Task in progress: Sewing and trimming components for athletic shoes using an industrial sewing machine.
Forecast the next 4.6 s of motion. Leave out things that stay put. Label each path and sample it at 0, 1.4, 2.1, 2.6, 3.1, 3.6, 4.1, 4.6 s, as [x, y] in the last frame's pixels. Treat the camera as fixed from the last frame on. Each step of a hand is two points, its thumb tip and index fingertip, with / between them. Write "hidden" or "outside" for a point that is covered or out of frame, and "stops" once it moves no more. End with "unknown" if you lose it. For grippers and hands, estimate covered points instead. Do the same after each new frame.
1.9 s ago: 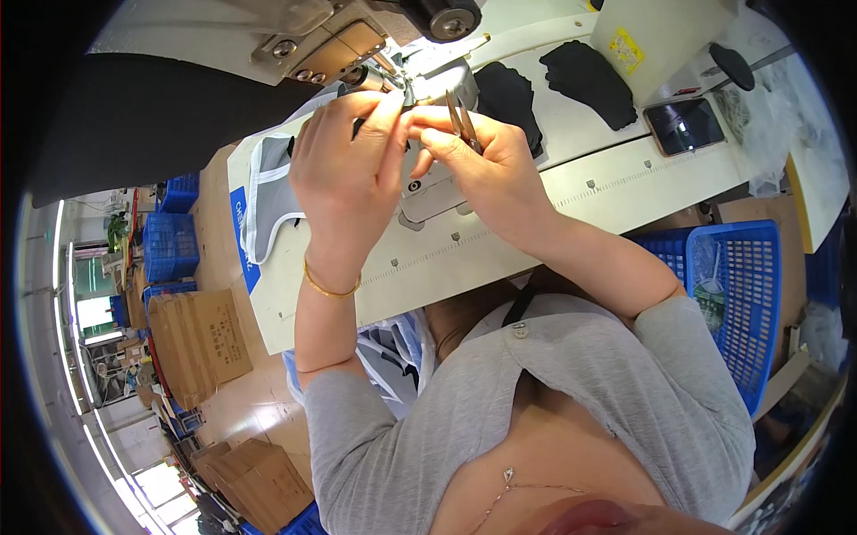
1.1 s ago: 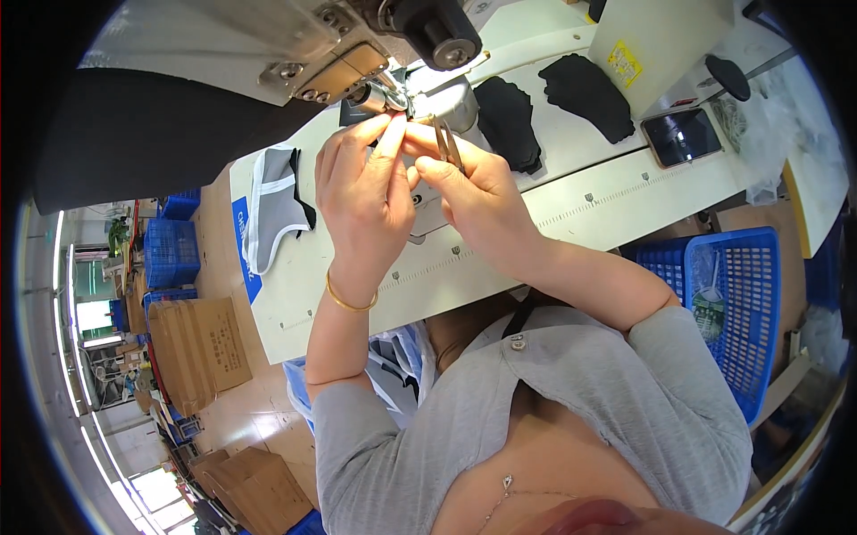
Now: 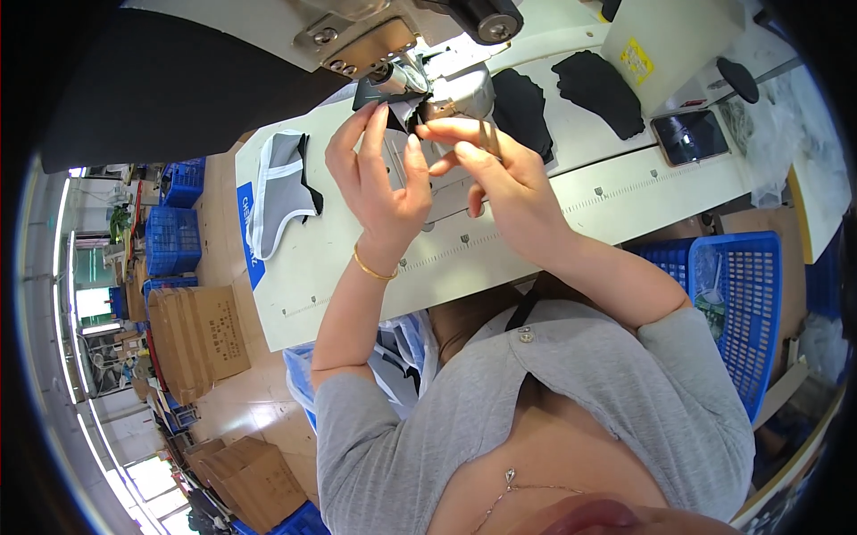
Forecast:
metal thread snips: [489, 139] [482, 213] [488, 204] [487, 216] [509, 210] [503, 170] [499, 218] [498, 213]
grey mesh shoe upper with white trim: [391, 102] [473, 276] [486, 279] [484, 279] [488, 264] [484, 246] [487, 250] [487, 253]
left hand: [402, 141]/[390, 106] [432, 203]/[443, 211] [451, 207]/[462, 212] [454, 206]/[465, 214] [451, 188]/[457, 187] [443, 195]/[446, 191] [450, 196]/[451, 190] [447, 202]/[450, 195]
right hand: [464, 144]/[432, 134] [471, 221]/[478, 196] [487, 227]/[503, 203] [493, 231]/[497, 199] [476, 225]/[485, 219] [495, 189]/[493, 167] [491, 216]/[485, 203] [489, 229]/[494, 197]

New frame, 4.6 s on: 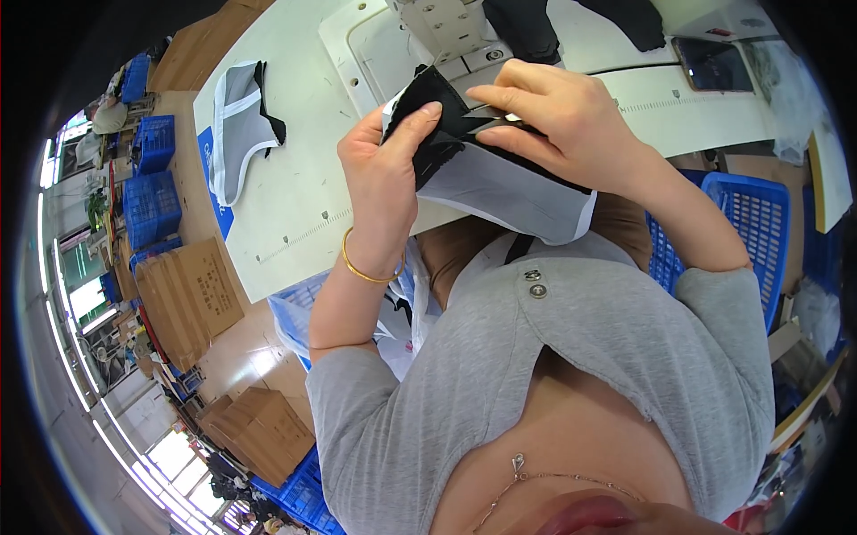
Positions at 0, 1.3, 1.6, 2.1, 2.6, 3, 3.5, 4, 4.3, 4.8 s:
metal thread snips: [498, 118] [483, 158] [474, 176] [473, 171] [468, 161] [463, 147] [465, 124] [472, 95] [462, 106] [482, 84]
grey mesh shoe upper with white trim: [485, 167] [437, 178] [437, 217] [441, 202] [450, 199] [459, 193] [469, 179] [486, 185] stops
left hand: [430, 106]/[434, 98] [373, 102]/[391, 115] [441, 118]/[406, 120] [400, 129]/[406, 134] [404, 124]/[405, 124] [418, 123]/[416, 119] [404, 116]/[400, 107] [423, 125]/[428, 112] [437, 121]/[437, 106] [428, 120]/[429, 105]
right hand: [486, 137]/[492, 98] [475, 177]/[471, 147] [477, 188]/[464, 163] [475, 195]/[474, 167] [470, 184]/[471, 151] [467, 166]/[471, 136] [469, 143]/[467, 103] [480, 115]/[477, 83] [470, 125]/[472, 93] [486, 112]/[484, 89]

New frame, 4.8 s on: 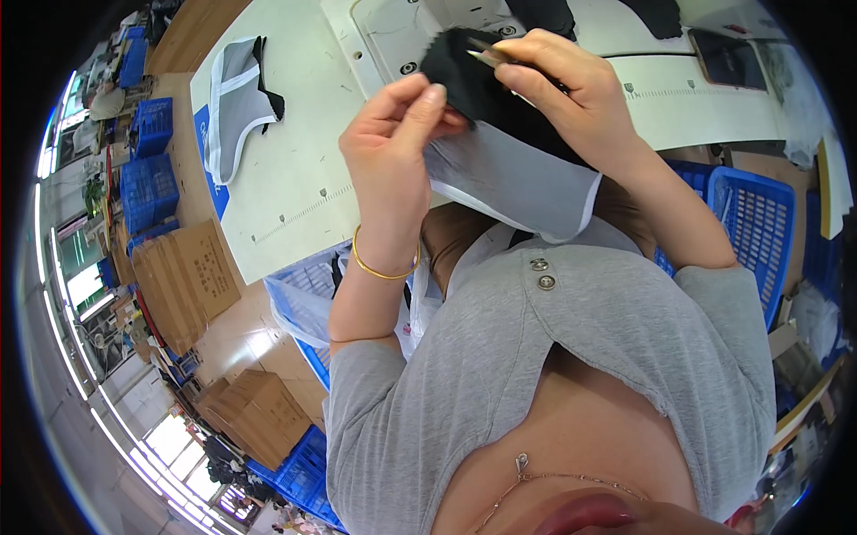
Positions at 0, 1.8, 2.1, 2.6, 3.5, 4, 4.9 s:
metal thread snips: [497, 58] [538, 132] [518, 154] [514, 134] [608, 12] outside [573, 102]
grey mesh shoe upper with white trim: [501, 158] [376, 264] hidden hidden hidden hidden hidden
grey mesh shoe upper with white trim: [241, 104] [241, 104] [228, 108] [235, 113] [514, 134] [504, 141] [512, 148]
black fabric lining piece: [655, 13] [655, 13] [655, 13] [655, 13] [655, 13] outside [525, 169]
left hand: [436, 92]/[438, 78] [414, 288]/[416, 285] [252, 100]/[238, 116] [173, 182]/[172, 146] [485, 93]/[482, 102] [466, 81]/[463, 86] [450, 100]/[481, 94]
right hand: [500, 86]/[498, 63] [509, 148]/[503, 124] [475, 156]/[476, 151] [455, 129]/[437, 81] [606, 20]/[600, 5] outside [534, 127]/[538, 133]

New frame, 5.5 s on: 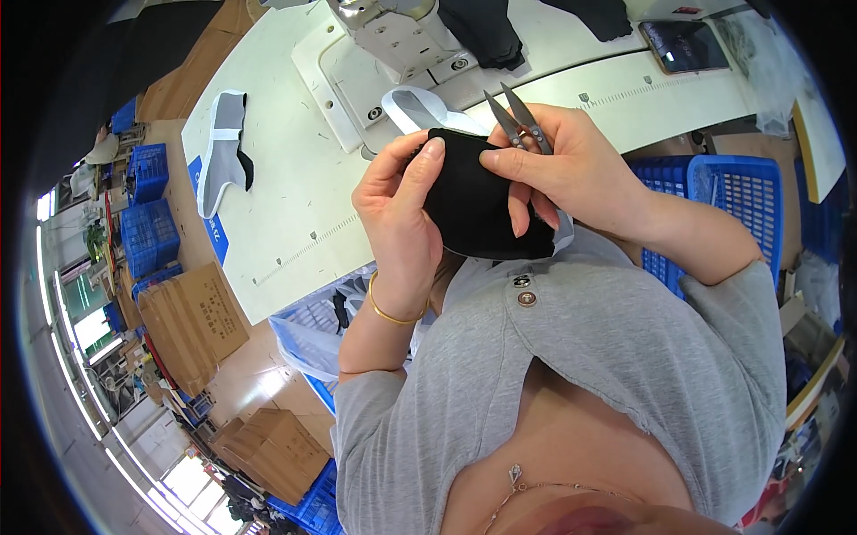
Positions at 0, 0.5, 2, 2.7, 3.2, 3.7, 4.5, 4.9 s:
metal thread snips: [521, 124] [523, 137] [441, 2] [447, 15] [461, 21] [473, 27] [454, 30] [434, 4]
grey mesh shoe upper with white trim: [471, 177] [470, 169] [373, 137] [395, 145] [404, 149] [403, 157] [393, 146] [372, 121]
black fabric lining piece: [482, 198] [482, 187] [363, 70] [401, 99] [407, 89] [411, 93] [388, 85] [377, 69]
left hand: [431, 150]/[429, 132] [431, 145]/[427, 129] [326, 16]/outside [358, 67]/[368, 29] [369, 57]/[368, 31] [371, 60]/[374, 29] [356, 69]/[360, 32] [340, 58]/[345, 16]
right hand: [490, 153]/[497, 161] [511, 145]/[505, 126] [396, 33]/[417, 38] [400, 43]/[397, 37] unknown

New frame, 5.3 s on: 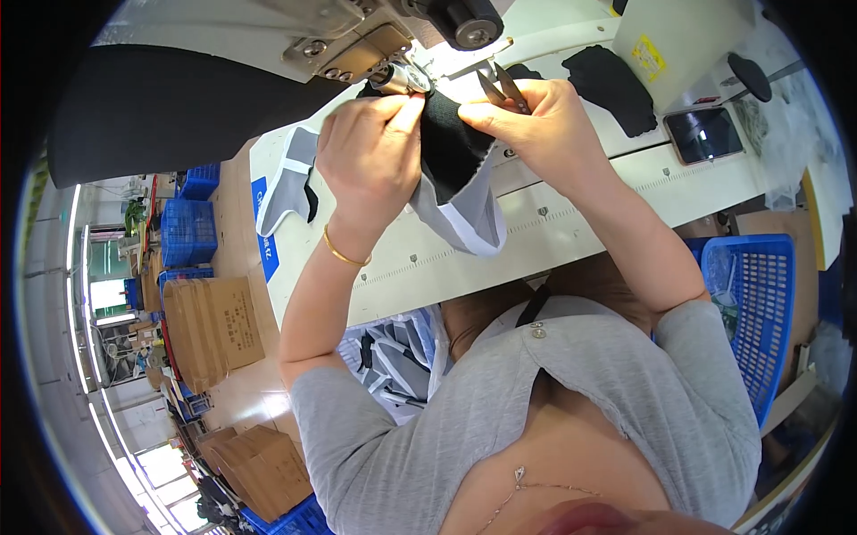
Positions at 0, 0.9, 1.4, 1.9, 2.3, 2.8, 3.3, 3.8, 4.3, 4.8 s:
metal thread snips: [503, 92] [540, 207] [579, 227] [537, 212] [546, 75] [563, 75] [613, 140] [521, 183] [521, 181] [557, 182]
grey mesh shoe upper with white trim: [455, 194] [408, 263] [442, 301] [481, 240] [482, 227] [478, 229] [474, 234] [464, 272] [468, 270] [464, 261]
black fabric lining piece: [450, 144] [421, 224] [477, 278] [492, 240] [496, 211] [494, 212] [488, 214] [524, 258] stops
black fabric lining piece: [522, 75] [522, 75] [522, 75] [522, 75] [522, 75] [516, 137] [449, 285] [450, 274] [463, 270] [461, 264]
left hand: [414, 123]/[414, 101] [402, 192]/[395, 162] [465, 258]/[470, 242] [454, 222]/[457, 223] [451, 195]/[451, 201] [451, 198]/[450, 205] [441, 202]/[441, 200] [444, 219]/[456, 213] [462, 219]/[462, 209] [455, 221]/[452, 215]
right hand: [467, 114]/[497, 135] [480, 207]/[469, 162] [536, 236]/[512, 175] [502, 219]/[514, 213] [538, 89]/[540, 74] [537, 85]/[539, 80] [561, 176]/[552, 154] [488, 205]/[500, 202] [494, 207]/[500, 204] [511, 199]/[524, 202]

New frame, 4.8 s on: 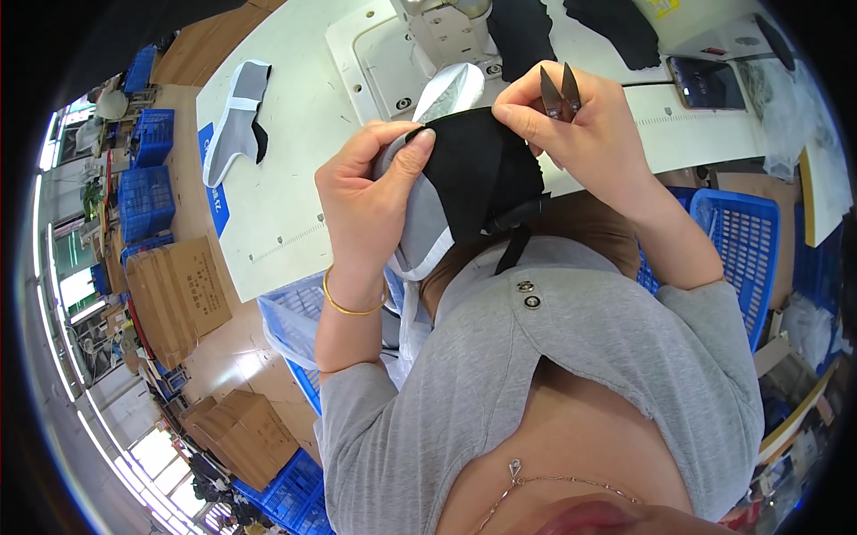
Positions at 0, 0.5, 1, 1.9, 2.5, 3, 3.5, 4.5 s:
metal thread snips: [561, 96] [538, 82] [516, 13] [507, 26] [502, 39] [509, 44] [475, 31] [462, 26]
grey mesh shoe upper with white trim: [442, 187] [377, 134] [344, 64] [415, 66] [422, 80] [428, 79] [412, 78] [406, 86]
black fabric lining piece: [520, 181] [451, 170] [405, 84] [413, 52] hidden hidden hidden hidden
black fabric lining piece: [465, 171] [395, 120] [362, 5] outside outside outside outside outside
left hand: [430, 138]/[426, 132] [392, 75]/[387, 69] [326, 1]/outside [391, 55]/[388, 29] [420, 50]/[431, 9] [417, 38]/[429, 23] [377, 34]/[398, 3] [361, 26]/outside
right hand: [503, 112]/[517, 118] [475, 100]/[472, 99] [447, 19]/[445, 33] [444, 25]/[445, 36] [446, 45]/[440, 50] [447, 50]/[429, 38] [417, 32]/[409, 32] [401, 36]/[399, 24]

